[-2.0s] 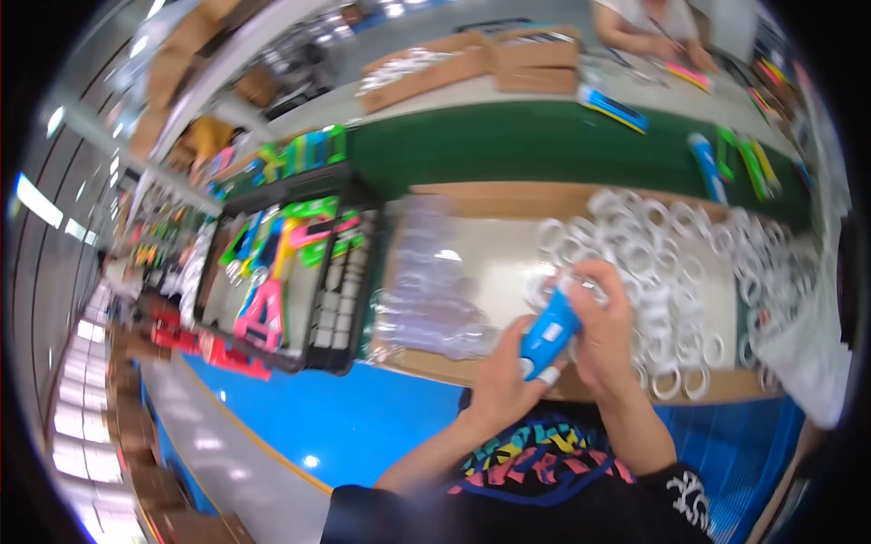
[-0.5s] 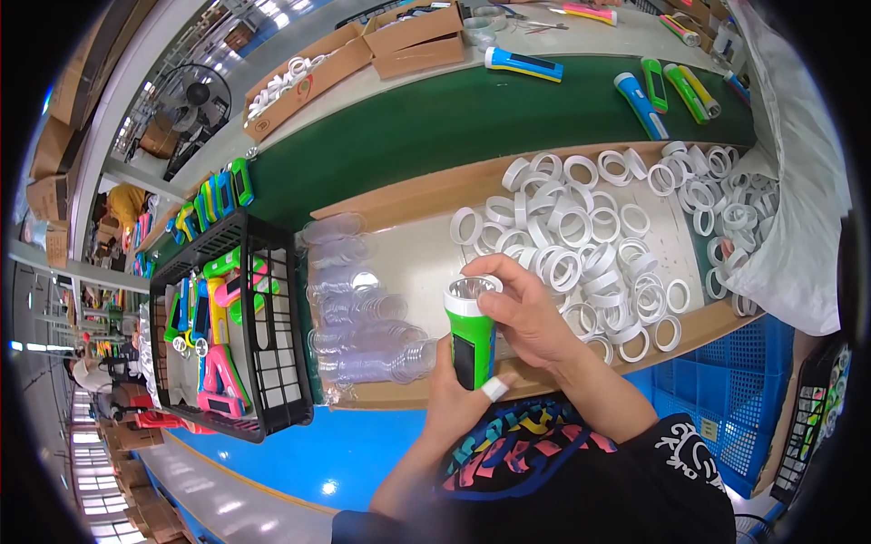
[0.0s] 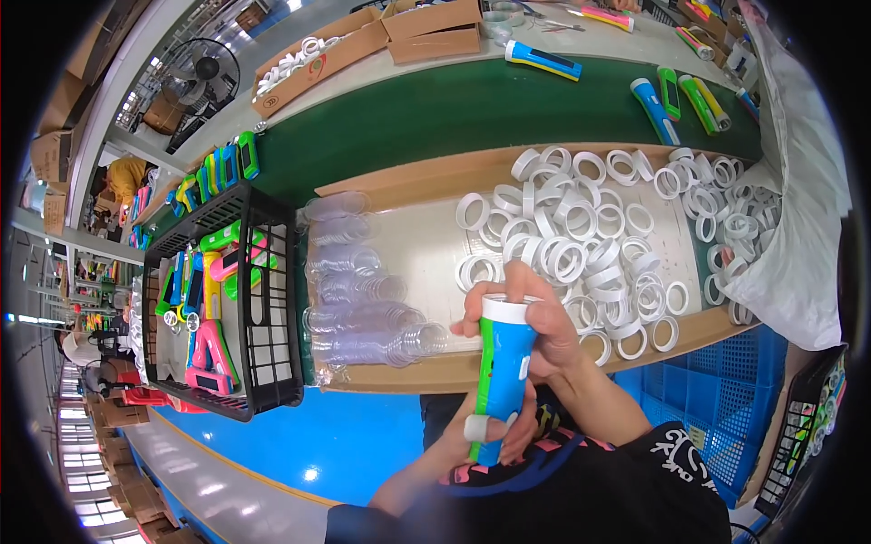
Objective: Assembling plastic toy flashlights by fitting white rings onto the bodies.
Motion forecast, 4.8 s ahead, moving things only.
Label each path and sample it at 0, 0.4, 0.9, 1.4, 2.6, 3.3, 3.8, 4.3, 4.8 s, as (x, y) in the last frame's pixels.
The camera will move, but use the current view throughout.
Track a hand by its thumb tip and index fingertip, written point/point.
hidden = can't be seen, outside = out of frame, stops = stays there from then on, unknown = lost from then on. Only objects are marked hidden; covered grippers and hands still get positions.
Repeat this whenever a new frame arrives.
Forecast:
green and blue flashlight: (501, 381) (478, 327) (556, 78) stops
yellow and green flashlight: (245, 276) (245, 276) (245, 276) (245, 276) (229, 239) (463, 407) (459, 408) (431, 358) (441, 396)
white plastic ring: (509, 309) (491, 271) (529, 56) stops
white plastic ring: (476, 272) (476, 272) (471, 274) (429, 300) (438, 311) (480, 298) (476, 305) (498, 288) (490, 331)
left hand: (505, 428)/(531, 386) (492, 356)/(476, 327) (386, 280)/(396, 260) (392, 286)/(395, 279) (244, 258)/(214, 229) (476, 409)/(477, 372) (463, 419)/(464, 390) (459, 392)/(394, 358) (385, 437)/(433, 381)
right hand: (534, 314)/(513, 299) (513, 260)/(508, 247) (478, 301)/(480, 286) (455, 273)/(426, 283) (466, 280)/(450, 308) (497, 279)/(465, 287) (496, 282)/(455, 295) (504, 288)/(466, 271) (512, 336)/(464, 295)

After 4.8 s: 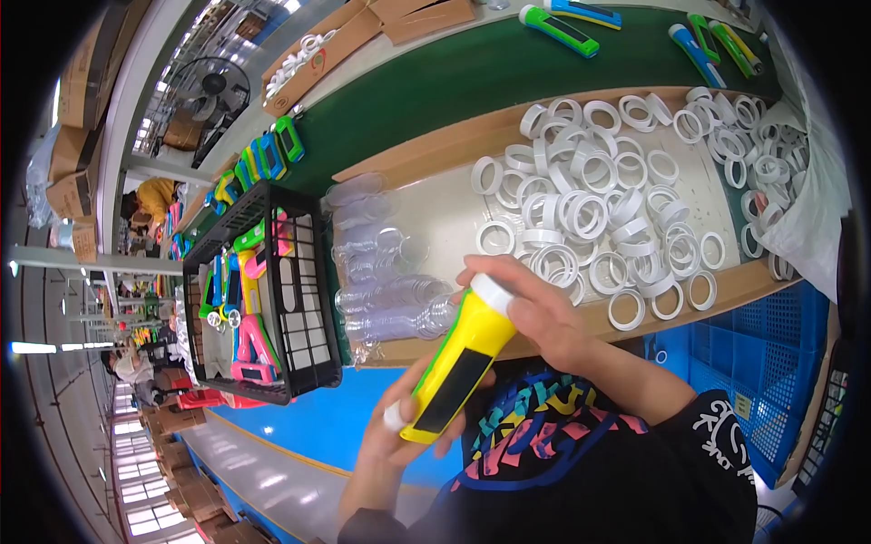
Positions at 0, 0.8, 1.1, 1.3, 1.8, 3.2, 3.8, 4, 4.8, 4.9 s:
yellow and green flashlight: (456, 364) (460, 333) (497, 280) (490, 385) (491, 311) (593, 37) stops
pink and green flashlight: (265, 256) (265, 256) (265, 256) (265, 256) (265, 256) (265, 256) (265, 256) (266, 256) (271, 255) (335, 281)
white plastic ring: (494, 294) (513, 283) (517, 276) (519, 272) (525, 260) (559, 17) stops
white plastic ring: hidden hidden hidden hidden hidden (533, 230) (473, 268) (461, 274) (465, 265) (475, 264)
left hand: (399, 408)/(454, 351) (442, 377)/(462, 328) (466, 331)/(487, 289) (474, 400)/(495, 349) (485, 358)/(492, 300) (488, 249)/(484, 228) (435, 245)/(428, 240) (259, 227)/(255, 209) (228, 308)/(225, 231) (311, 354)/(288, 243)
right hand: (518, 298)/(471, 260) (528, 287)/(486, 264) (525, 211)/(497, 225) (547, 392)/(508, 352) (555, 213)/(515, 211) (555, 203)/(525, 216) (494, 229)/(475, 257) (477, 235)/(468, 274) (487, 228)/(449, 256) (500, 227)/(456, 249)

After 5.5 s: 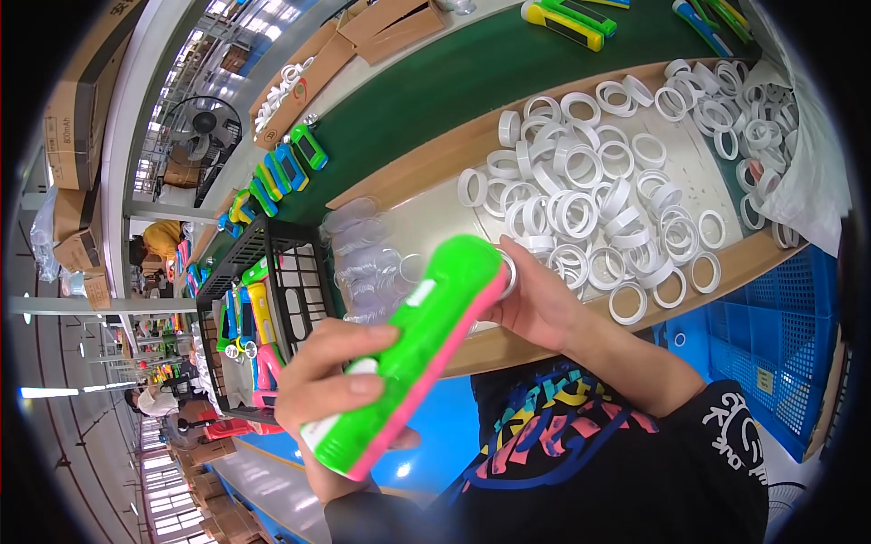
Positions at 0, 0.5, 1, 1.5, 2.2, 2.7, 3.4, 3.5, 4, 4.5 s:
pink and green flashlight: (408, 356) (423, 362) (466, 365) (490, 319) (477, 311) (497, 300) (543, 284) (543, 301) (457, 227) (599, 36)
white plastic ring: (501, 276) (504, 274) (521, 297) (536, 263) (536, 252) (509, 239) (555, 227) (551, 233) (456, 161) (566, 14)
left hand: (437, 433)/(386, 378) (437, 428)/(381, 384) (455, 413)/(427, 376) (458, 368)/(473, 349) (463, 366)/(453, 323) (508, 348)/(479, 296) (559, 328)/(532, 282) (552, 349)/(559, 308) (432, 225)/(457, 227) (414, 269)/(418, 252)
right hand: (507, 237)/(470, 252) (510, 244)/(479, 247) (532, 320)/(494, 280) (529, 233)/(493, 249) (539, 226)/(499, 227) (549, 216)/(507, 215) (571, 210)/(536, 185) (573, 199)/(525, 184) (520, 223)/(519, 195) (485, 199)/(476, 189)

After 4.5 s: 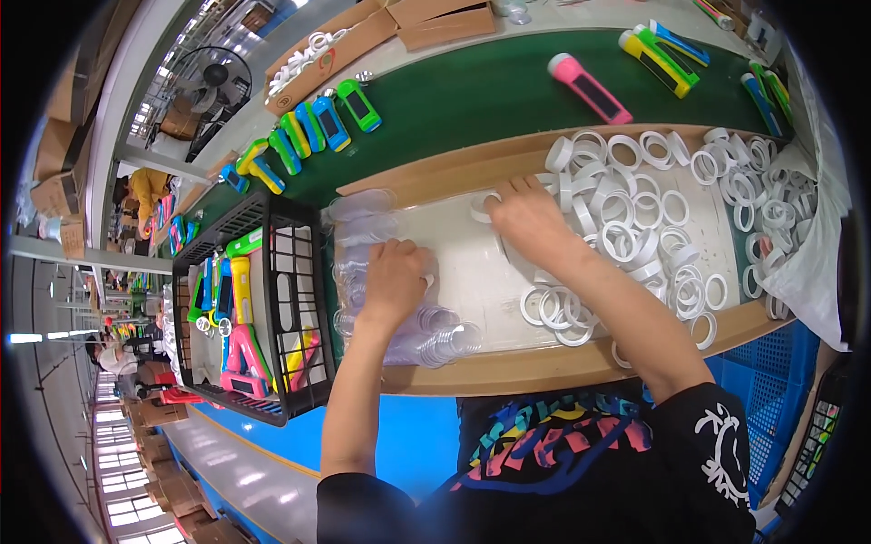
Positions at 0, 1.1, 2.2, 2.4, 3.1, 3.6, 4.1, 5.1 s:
green and blue flashlight: (359, 105) (359, 105) (455, 264) (428, 284) (535, 357) (529, 341) (563, 349) (583, 420)
white plastic ring: (486, 207) (529, 216) (541, 210) (539, 220) (619, 327) (596, 306) (617, 327) (678, 392)
left hand: (418, 275)/(425, 259) (456, 171)/(453, 164) (358, 312)/(369, 290) (359, 345)/(357, 316) (483, 398)/(489, 338) (468, 386)/(473, 331) (499, 370)/(493, 316) (557, 449)/(551, 369)
right hand: (507, 218)/(500, 206) (525, 270)/(533, 197) (533, 245)/(551, 174) (537, 254)/(541, 205) (577, 350)/(550, 288) (585, 283)/(543, 263) (613, 313)/(563, 274) (642, 440)/(630, 418)

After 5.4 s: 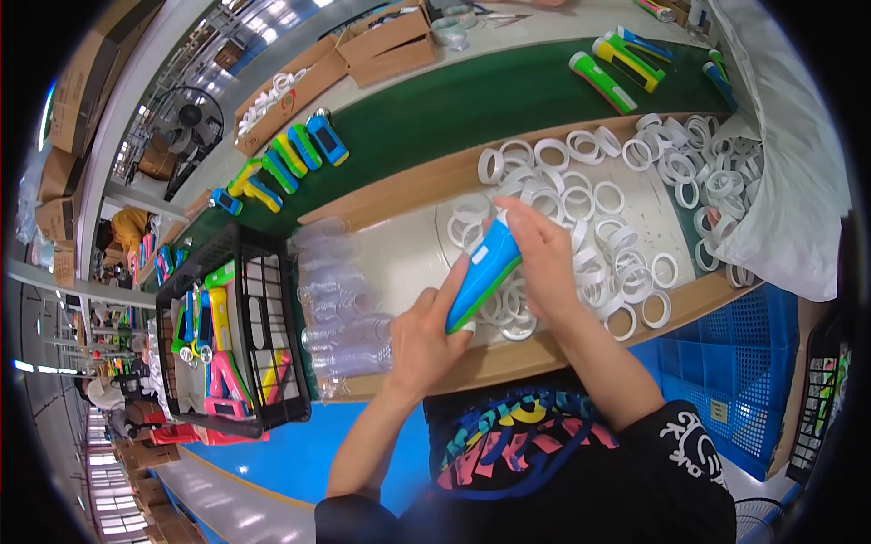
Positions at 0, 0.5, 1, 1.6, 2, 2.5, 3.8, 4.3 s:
green and blue flashlight: (485, 272) (474, 311) (479, 293) (548, 92) stops
blue and yellow flashlight: (327, 139) (327, 139) (327, 139) (327, 139) (327, 139) (327, 139) (352, 253) (423, 377)
white plastic ring: (509, 218) (483, 245) (493, 260) (566, 74) stops
white plastic ring: hidden hidden hidden (469, 198) (454, 209) (440, 233) (456, 226) hidden
left hand: (454, 326)/(460, 258) (440, 332)/(491, 318) (500, 376)/(501, 341) (381, 180)/(375, 154) (337, 235)/(337, 218) (401, 225)/(405, 223) (317, 313)/(316, 258) (391, 417)/(410, 356)
right hand: (509, 214)/(492, 201) (519, 212)/(471, 209) (483, 259)/(468, 238) (462, 223)/(469, 201) (458, 239)/(463, 232) (446, 262)/(438, 207) (461, 259)/(465, 205) (500, 462)/(448, 386)

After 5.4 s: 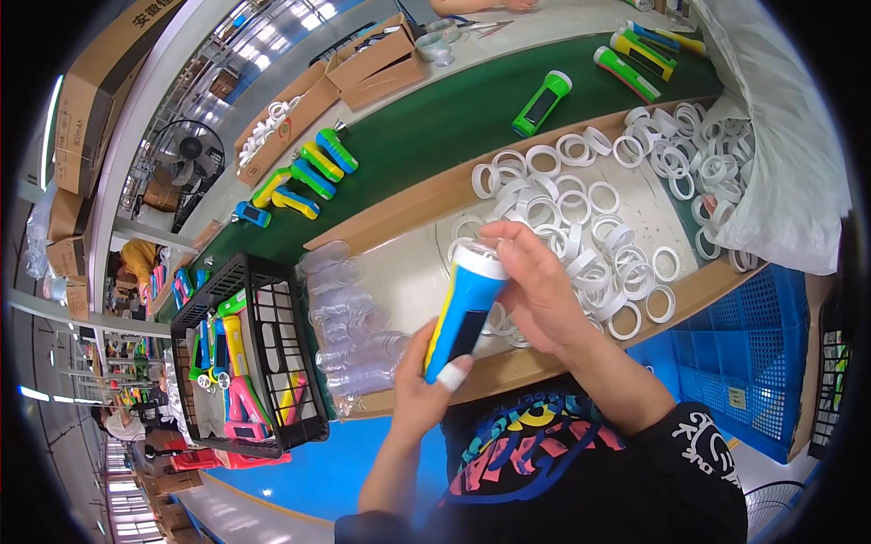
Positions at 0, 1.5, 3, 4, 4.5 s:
blue and yellow flashlight: (461, 316) (495, 335) (502, 378) (429, 155) (485, 120)
white plastic ring: (482, 258) (510, 284) (510, 301) (431, 105) (478, 92)
left hand: (470, 359)/(444, 318) (514, 374)/(490, 348) (491, 434)/(532, 391) (417, 190)/(410, 175) (323, 251)/(301, 253)
right hand: (506, 245)/(484, 234) (498, 294)/(496, 268) (533, 301)/(515, 294) (466, 278)/(472, 253) (507, 272)/(517, 254)

